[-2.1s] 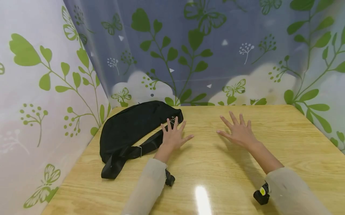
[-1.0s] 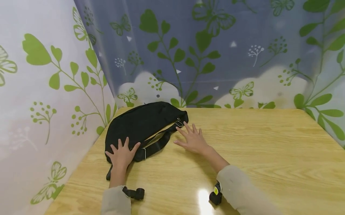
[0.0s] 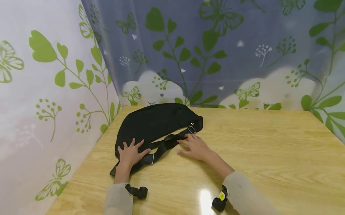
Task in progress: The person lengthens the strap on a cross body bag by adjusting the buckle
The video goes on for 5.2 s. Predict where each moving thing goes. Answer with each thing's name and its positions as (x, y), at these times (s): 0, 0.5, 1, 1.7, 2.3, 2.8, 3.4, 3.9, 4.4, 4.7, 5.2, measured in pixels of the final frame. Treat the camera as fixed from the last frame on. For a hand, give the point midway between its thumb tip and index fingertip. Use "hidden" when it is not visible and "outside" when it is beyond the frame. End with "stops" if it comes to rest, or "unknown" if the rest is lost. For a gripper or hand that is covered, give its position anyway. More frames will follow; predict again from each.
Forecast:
black crossbody bag: (153, 127) (168, 126) (171, 127) (186, 126) (193, 126) (201, 127) (210, 126) stops
right hand: (177, 144) (194, 134) (205, 134) (216, 141) (222, 142) (230, 145) (238, 145) stops

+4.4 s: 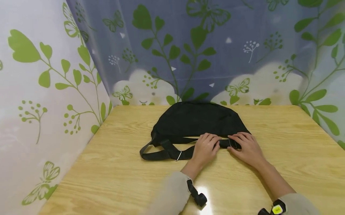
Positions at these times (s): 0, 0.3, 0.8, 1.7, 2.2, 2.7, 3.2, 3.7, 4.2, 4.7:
left hand: (218, 139) (225, 139) (224, 139) (221, 136) stops

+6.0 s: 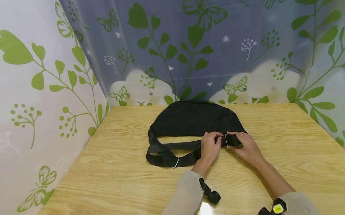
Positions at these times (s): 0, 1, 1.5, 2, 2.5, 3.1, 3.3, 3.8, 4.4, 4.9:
left hand: (219, 135) (226, 139) (225, 139) (221, 136) (226, 140) (221, 136) (220, 136) (219, 135) (223, 138) (220, 135)
right hand: (225, 139) (229, 138) (230, 137) (235, 134) (229, 138) (233, 136) (234, 135) (236, 134) (225, 138) (227, 138)

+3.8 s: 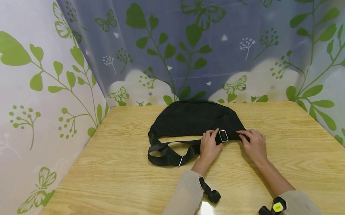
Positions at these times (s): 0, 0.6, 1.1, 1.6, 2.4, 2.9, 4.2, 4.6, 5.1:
right hand: (235, 133) (224, 137) stops

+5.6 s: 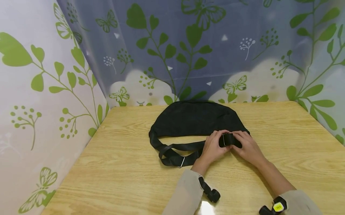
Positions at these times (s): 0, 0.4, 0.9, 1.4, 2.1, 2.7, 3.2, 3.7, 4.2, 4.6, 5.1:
right hand: (228, 139) (228, 138) (230, 136) (234, 134) (230, 137) (236, 133) (228, 135) (228, 136) (231, 137) (234, 135) (235, 133)

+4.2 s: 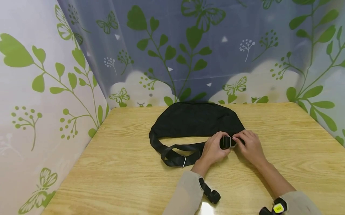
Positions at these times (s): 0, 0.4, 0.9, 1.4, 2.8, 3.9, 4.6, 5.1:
left hand: (226, 141) (225, 140) (224, 139) (224, 139) (217, 133) (219, 134) (219, 134) (216, 134)

